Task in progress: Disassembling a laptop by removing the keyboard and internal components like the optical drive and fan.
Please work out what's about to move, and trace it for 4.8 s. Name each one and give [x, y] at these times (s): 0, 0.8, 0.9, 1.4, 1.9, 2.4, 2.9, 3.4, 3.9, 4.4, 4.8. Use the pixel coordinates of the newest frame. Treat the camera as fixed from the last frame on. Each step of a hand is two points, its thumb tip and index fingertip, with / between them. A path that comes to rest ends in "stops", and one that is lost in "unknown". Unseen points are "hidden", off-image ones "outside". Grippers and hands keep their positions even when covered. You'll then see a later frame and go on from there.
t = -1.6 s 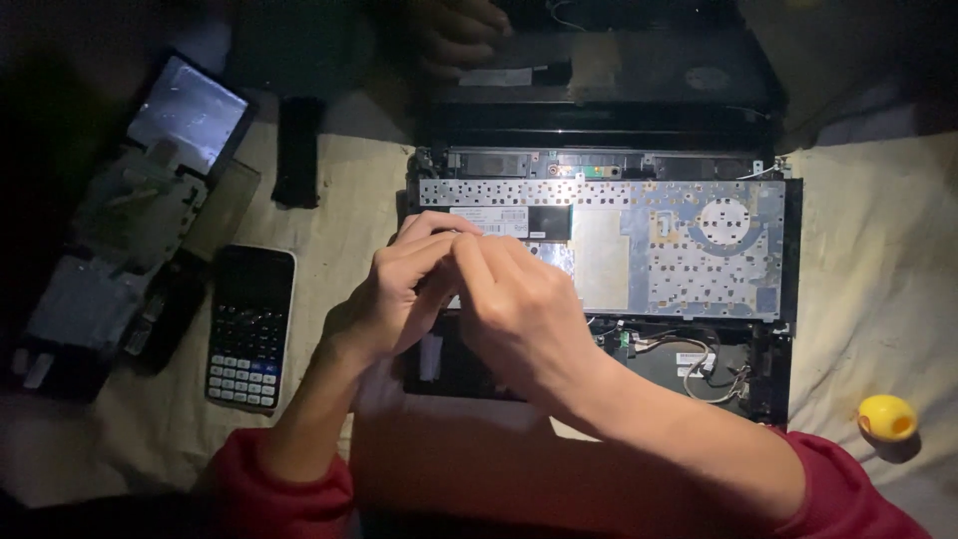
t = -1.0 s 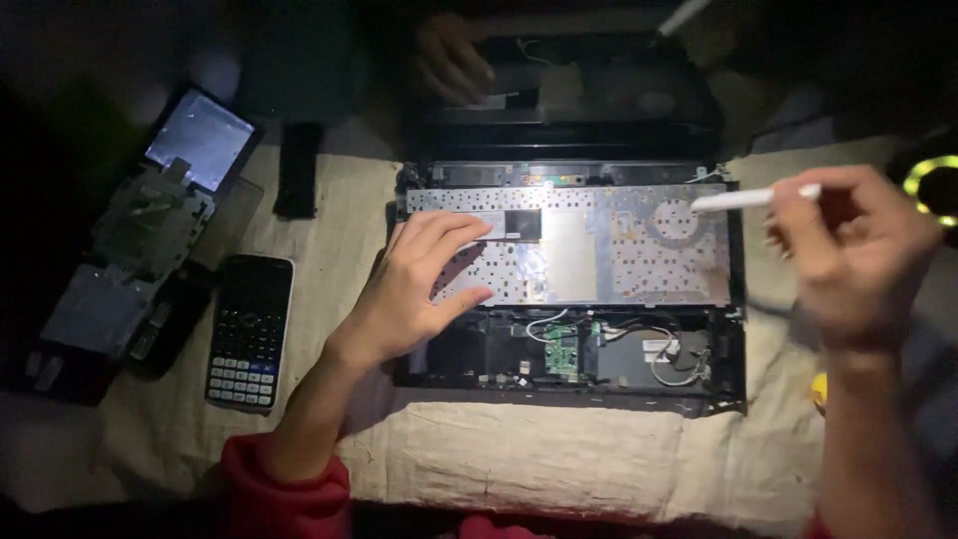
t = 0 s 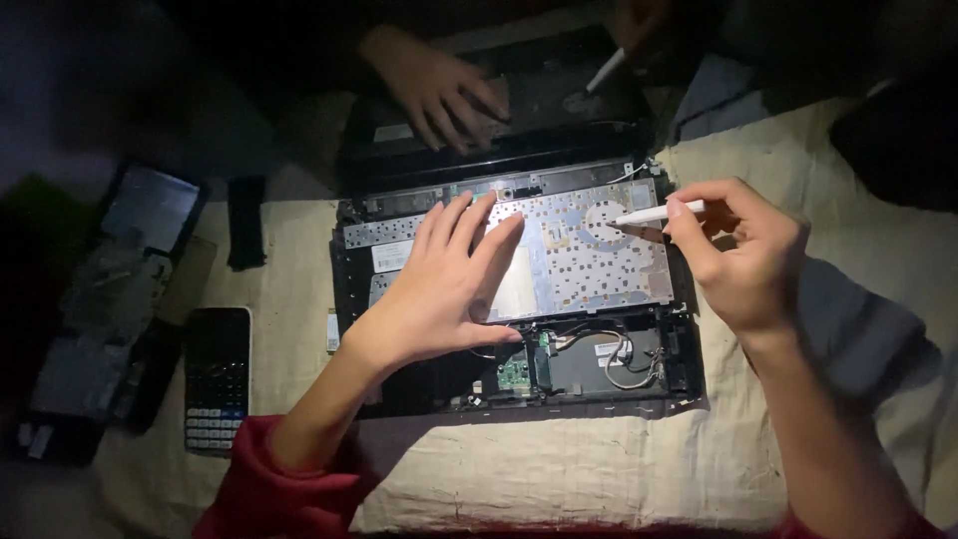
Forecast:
black laptop keyboard with silver back: [509, 258] [505, 260] [504, 261] [511, 292] [516, 383] [511, 335] [521, 341] [509, 342] [323, 374] [192, 379] [218, 373]
white precision screwdriver: [656, 214] [649, 232] [671, 224] [827, 165] [794, 164] [793, 164] [769, 167] [759, 172] [749, 176] [758, 168] [749, 170]
left hand: [522, 344]/[518, 216] [513, 341]/[515, 245] [510, 346]/[513, 244] [490, 282]/[502, 270] [458, 393]/[493, 351] [479, 352]/[533, 303] [439, 371]/[537, 318] [461, 439]/[517, 291] [333, 473]/[279, 332] [274, 414]/[159, 354] [308, 389]/[201, 355]
right hand: [674, 202]/[674, 203] [635, 222]/[642, 227] [666, 207]/[664, 220] [863, 148]/[858, 178] [823, 141]/[811, 166] [819, 142]/[812, 167] [801, 146]/[789, 165] [787, 152]/[783, 175] [770, 155]/[766, 176] [780, 151]/[766, 182] [769, 154]/[763, 174]

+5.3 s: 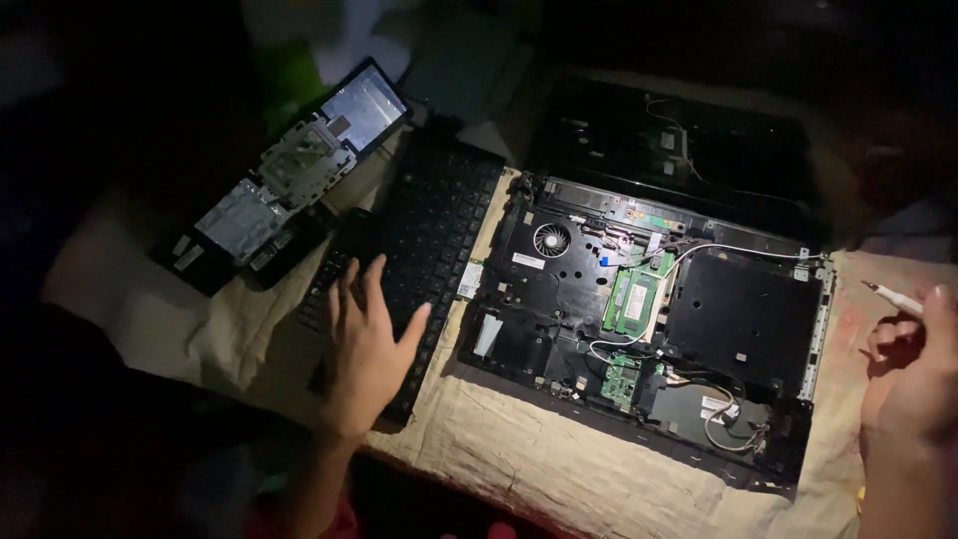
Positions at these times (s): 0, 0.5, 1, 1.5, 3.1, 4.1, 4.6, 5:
black laptop keyboard with silver back: [407, 273] [422, 240] stops
white precision screwdriver: [906, 302] [903, 308] [890, 312] [890, 308] [888, 309] [870, 312] [856, 314] [773, 330]
silver optical drive: [467, 66] [467, 66] [458, 74] [435, 67] hidden [683, 302] [677, 298] [701, 302]
left hand: [424, 307]/[380, 258] [429, 177]/[410, 131] [475, 128]/[452, 111] [450, 89]/[415, 57] outside [637, 376]/[741, 258] [644, 367]/[692, 257] [661, 370]/[711, 269]
right hand: [941, 296]/[911, 306] [923, 294]/[927, 304] [907, 294]/[910, 306] [906, 290]/[906, 305] [901, 288]/[892, 302] [872, 288]/[877, 297] [826, 301]/[803, 331] [751, 324]/[746, 345]

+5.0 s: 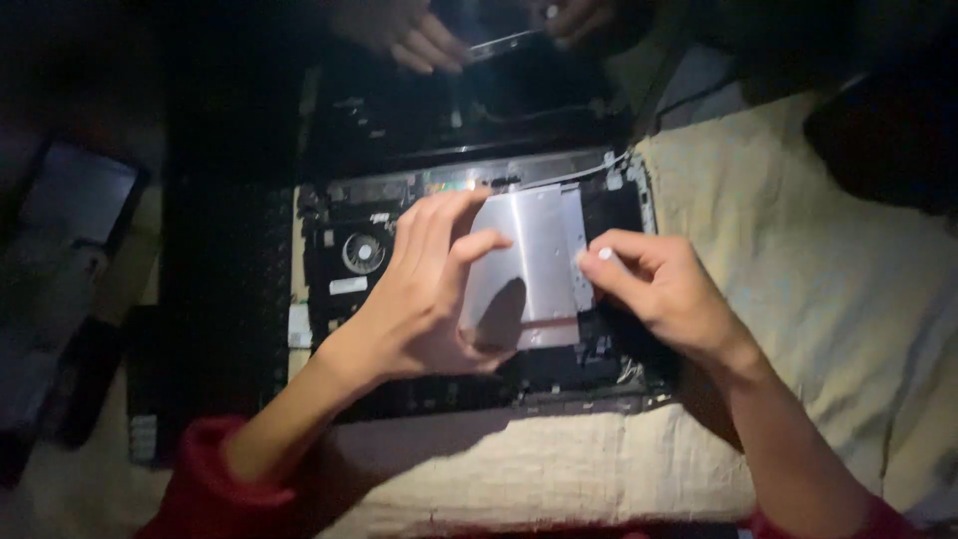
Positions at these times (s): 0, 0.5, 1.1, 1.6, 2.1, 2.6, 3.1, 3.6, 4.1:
white precision screwdriver: [605, 256] [693, 199] [794, 239] [796, 353] [697, 341] [548, 318] [526, 294] [625, 145] [639, 140]
silver optical drive: [512, 269] [512, 223] [512, 240] [510, 234] [510, 236] [497, 229] stops
small round yellow toy: hidden hidden [775, 373] [780, 370] [673, 342] [507, 326] [452, 300] [387, 235] [386, 214]
left hand: [513, 348]/[501, 233] [452, 336]/[434, 201] [454, 323]/[442, 215] [450, 326]/[446, 212] [464, 332]/[470, 211] [497, 337]/[494, 302] [462, 319]/[446, 267] [428, 237]/[385, 232] [429, 232]/[401, 223]
right hand: [582, 259]/[588, 281] [662, 199]/[672, 243] [738, 234]/[743, 245] [744, 387]/[789, 379] [649, 375]/[638, 298] [517, 363]/[487, 282] [487, 338]/[467, 276] [591, 144]/[566, 174] [599, 138]/[577, 156]

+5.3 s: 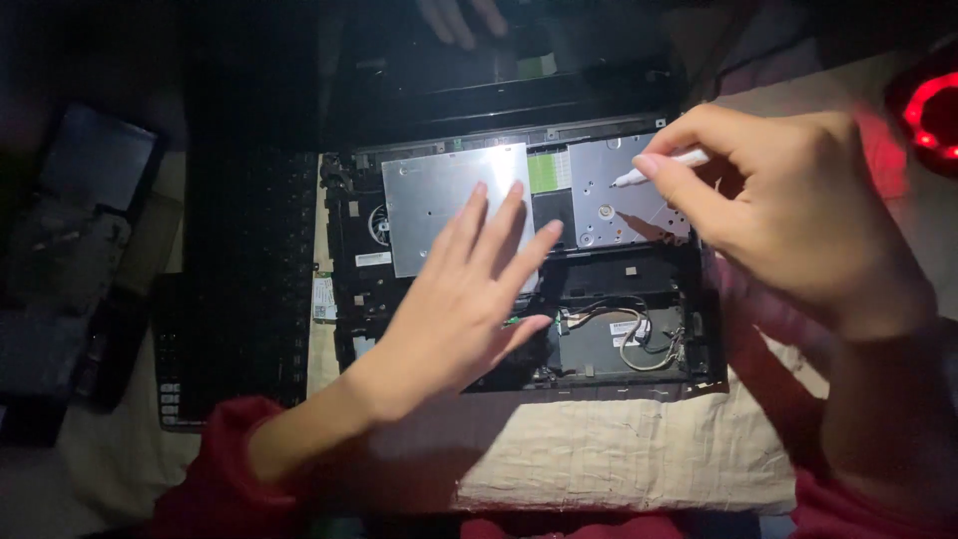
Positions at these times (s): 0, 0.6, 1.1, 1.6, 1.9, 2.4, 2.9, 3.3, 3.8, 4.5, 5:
white precision screwdriver: [659, 168] [603, 184] [594, 181] [643, 157] [781, 118] [768, 114] [715, 144] [699, 177] stops
left hand: [547, 318]/[556, 225] [565, 311]/[584, 237] stops
right hand: [649, 163]/[654, 173] [613, 176]/[614, 182] [586, 172]/[585, 148] [634, 155]/[618, 107] [763, 105]/[739, 74] [746, 102]/[732, 77] [711, 137]/[691, 108] [688, 175]/[678, 150] [686, 188]/[679, 158] [690, 180]/[688, 162] [684, 182]/[689, 166]

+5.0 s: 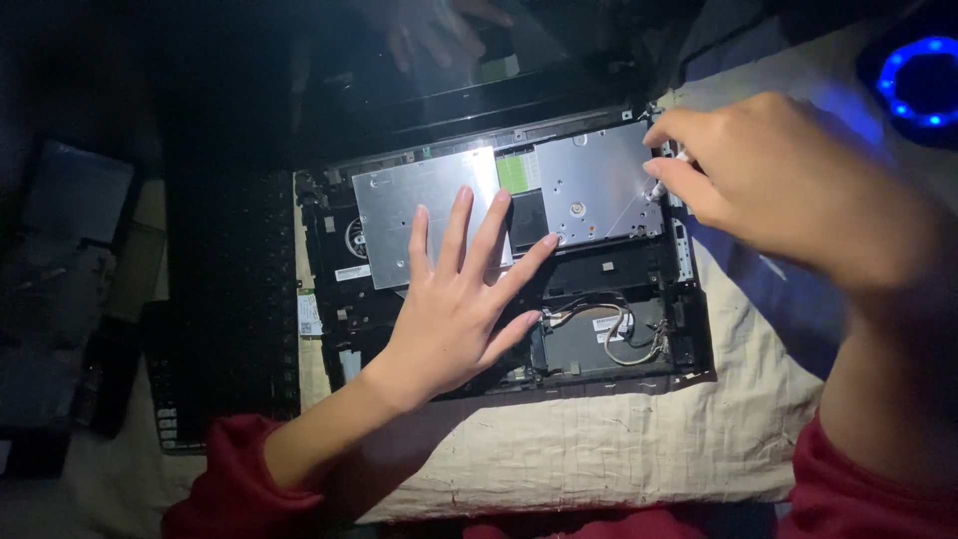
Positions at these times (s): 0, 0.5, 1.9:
white precision screwdriver: [672, 168] [671, 168] [681, 213]
right hand: [656, 173]/[661, 156] [656, 172]/[661, 158] [685, 203]/[699, 211]

